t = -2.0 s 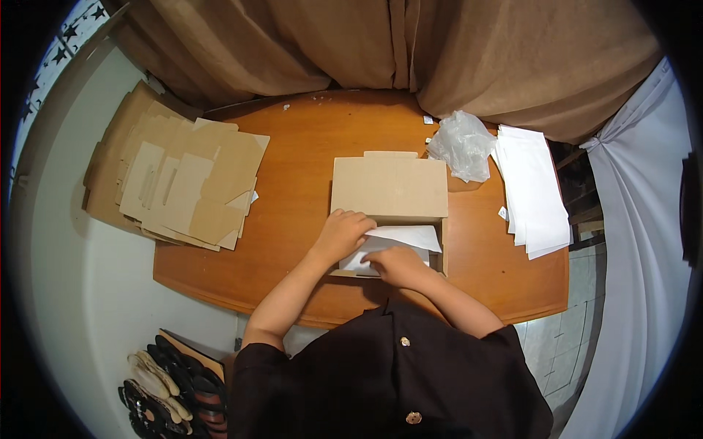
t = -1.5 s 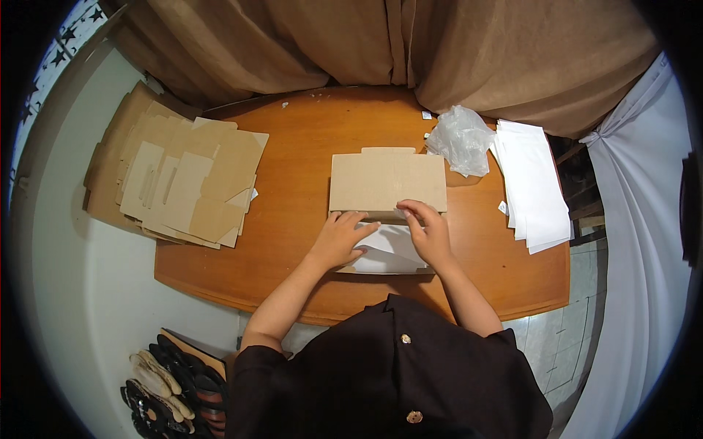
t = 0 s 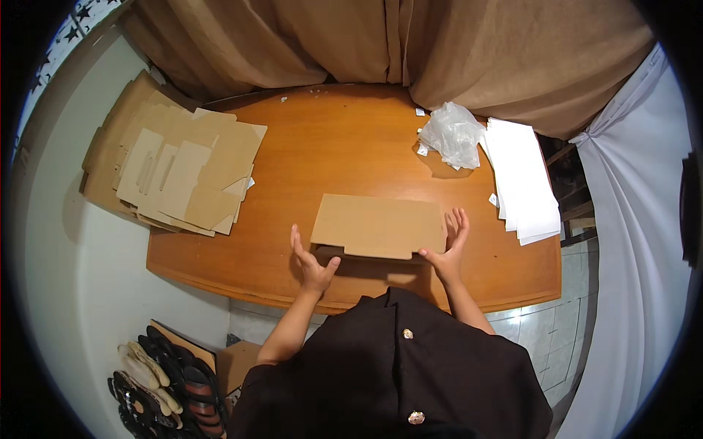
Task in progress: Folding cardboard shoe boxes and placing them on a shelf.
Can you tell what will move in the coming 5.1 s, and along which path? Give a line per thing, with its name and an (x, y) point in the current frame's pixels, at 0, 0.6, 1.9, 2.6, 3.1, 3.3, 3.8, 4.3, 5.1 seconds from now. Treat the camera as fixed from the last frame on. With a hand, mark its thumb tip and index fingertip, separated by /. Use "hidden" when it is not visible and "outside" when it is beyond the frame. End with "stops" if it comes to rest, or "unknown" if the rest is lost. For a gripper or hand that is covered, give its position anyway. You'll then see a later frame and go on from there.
brown cardboard shoe box: (379, 226) (379, 228) (362, 223) (282, 260) (166, 423) outside hidden hidden hidden
left hand: (342, 258)/(300, 232) (358, 263)/(320, 221) (320, 236)/(317, 230) (270, 291)/(255, 269) outside outside unknown
right hand: (418, 247)/(456, 209) (400, 266)/(433, 226) (410, 232)/(415, 214) (341, 317)/(336, 265) (236, 413)/(194, 387) outside unknown

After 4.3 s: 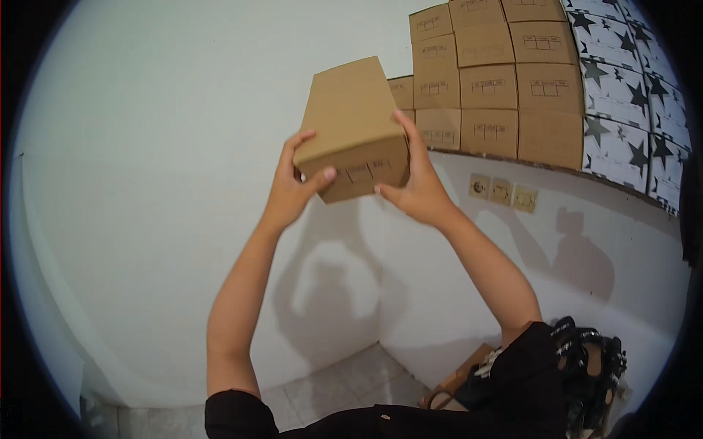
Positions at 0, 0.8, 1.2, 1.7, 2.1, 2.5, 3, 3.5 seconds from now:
brown cardboard shoe box: (354, 130) (364, 71) (389, 69) (385, 76) (382, 82) hidden hidden hidden
left hand: (335, 169)/(312, 131) (341, 52)/(328, 51) (398, 81)/(395, 67) (356, 123)/(357, 106) (352, 223)/(355, 214) (422, 390)/(431, 389) outside unknown
right hand: (382, 185)/(392, 116) (371, 72)/(362, 52) (394, 85)/(399, 76) (410, 118)/(408, 104) (476, 288)/(465, 283) outside unknown

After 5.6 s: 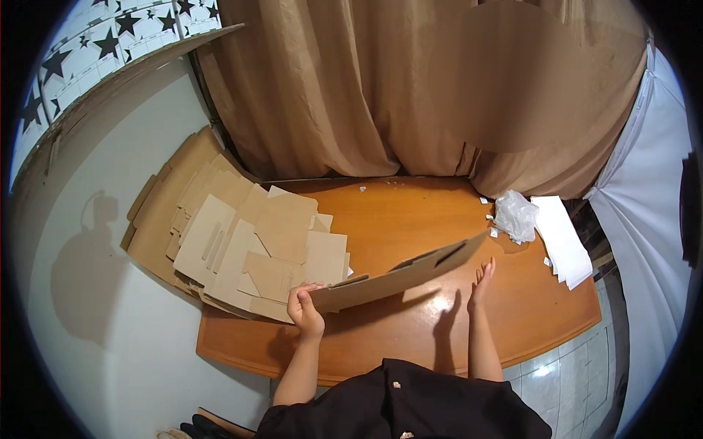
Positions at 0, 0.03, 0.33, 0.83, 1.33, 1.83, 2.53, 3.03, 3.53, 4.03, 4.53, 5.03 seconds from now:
brown cardboard shoe box: (395, 279) (397, 282) (402, 295) (402, 319) (404, 335) (396, 339) (397, 334) (410, 312) (406, 305) (411, 304) (408, 304) (403, 303)
left hand: (300, 291)/(313, 289) (300, 292)/(313, 291) (302, 299)/(314, 297) (293, 313)/(312, 304) (339, 304)/(358, 306) (326, 305)/(342, 309) (345, 298)/(354, 302) (339, 299)/(344, 289) (361, 320)/(363, 301) (361, 310)/(358, 294) (375, 325)/(375, 312) (363, 313)/(358, 297)
right hand: (483, 268)/(483, 263) (489, 263)/(486, 258) (487, 271)/(470, 271) (468, 291)/(461, 285) (472, 294)/(464, 283) (471, 295)/(457, 296) (451, 299)/(445, 302) (473, 293)/(469, 280) (444, 308)/(460, 277) (472, 299)/(467, 296) (468, 298)/(460, 289) (446, 307)/(445, 301)

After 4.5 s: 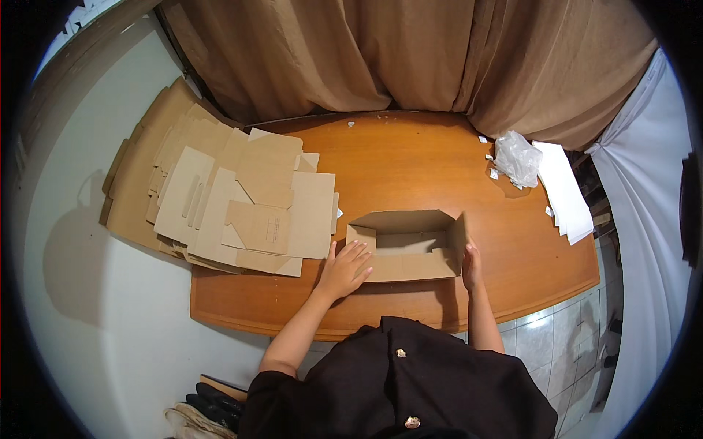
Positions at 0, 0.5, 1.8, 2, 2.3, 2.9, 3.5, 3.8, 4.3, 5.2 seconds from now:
brown cardboard shoe box: (404, 247) (400, 246) (404, 254) (441, 233) (442, 230) (453, 225) (517, 221) (514, 223) (508, 226) (513, 223)
left hand: (369, 270)/(369, 256) (356, 258)/(350, 240) (350, 232)/(356, 236) (348, 220)/(363, 215) (396, 268)/(386, 241) (395, 265)/(401, 241) (470, 263)/(478, 246) (514, 276)/(522, 266) (500, 274)/(485, 259) (512, 257)/(503, 249)
right hand: (469, 243)/(460, 233) (445, 251)/(444, 245) (463, 237)/(450, 247) (518, 231)/(500, 236) (486, 267)/(488, 259) (489, 278)/(489, 259) (539, 268)/(538, 252) (536, 268)/(536, 255) (537, 266)/(537, 253) (565, 241)/(566, 239)

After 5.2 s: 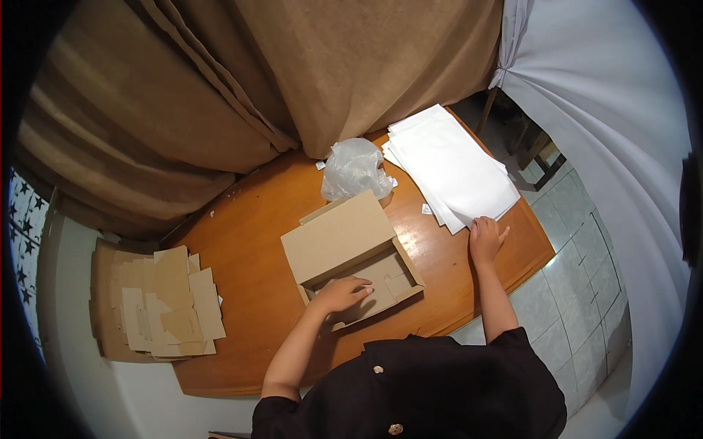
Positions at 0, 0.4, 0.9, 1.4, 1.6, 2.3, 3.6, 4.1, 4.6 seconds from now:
white tissue paper sheet: (453, 167) (449, 216) (381, 244) (350, 269) (351, 276) (355, 268) (346, 274) stops
small white silica gel packet: (426, 209) (426, 209) (426, 209) (426, 209) (426, 209) (426, 209) (438, 217) (430, 223) (416, 222)
left hand: (370, 295)/(369, 283) (416, 267)/(420, 243) (344, 277)/(350, 278) (312, 316)/(320, 310) (322, 296)/(332, 285) (369, 299)/(375, 288) (358, 309)/(359, 306) (360, 309)/(357, 305) (350, 286)/(347, 285)
right hand: (476, 227)/(477, 223) (447, 269)/(442, 263) (425, 303)/(420, 294) (419, 306)/(412, 301) (421, 311)/(414, 305) (431, 250)/(430, 243) (449, 225)/(449, 218) (436, 228)/(439, 218) (417, 230)/(420, 225)

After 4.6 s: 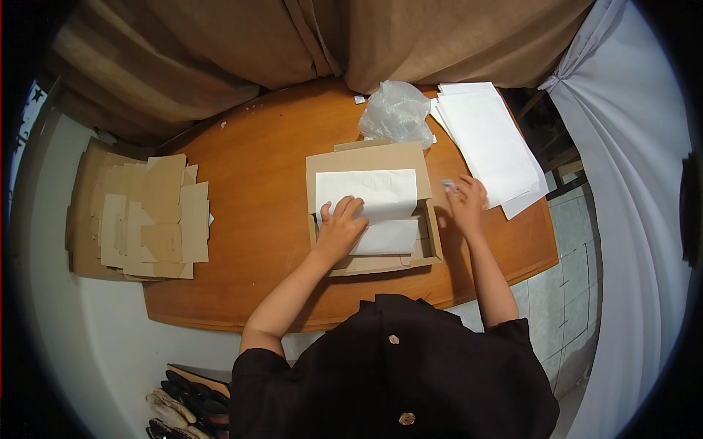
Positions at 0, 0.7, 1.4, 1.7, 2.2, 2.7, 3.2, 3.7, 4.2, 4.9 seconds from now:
brown cardboard shoe box: (372, 209) (372, 209) (372, 209) (370, 215) (375, 237) (377, 244) (379, 241) (378, 240) (377, 240) (342, 240)
white tissue paper sheet: (368, 212) (365, 218) (362, 243) (368, 245) (368, 245) hidden hidden hidden hidden hidden
left hand: (365, 231)/(362, 229) (356, 225)/(357, 214) (348, 257)/(349, 246) (332, 271)/(328, 260) (342, 274)/(341, 265) (344, 279)/(305, 247) (345, 269)/(315, 252) unknown
right hand: (446, 193)/(449, 189) (410, 212)/(407, 209) (381, 243)/(383, 233) (402, 202)/(420, 171) (425, 205)/(450, 173) (407, 270)/(451, 226) (412, 272)/(432, 244) (411, 269)/(431, 246) (428, 267)/(430, 252) (402, 249)/(396, 235)

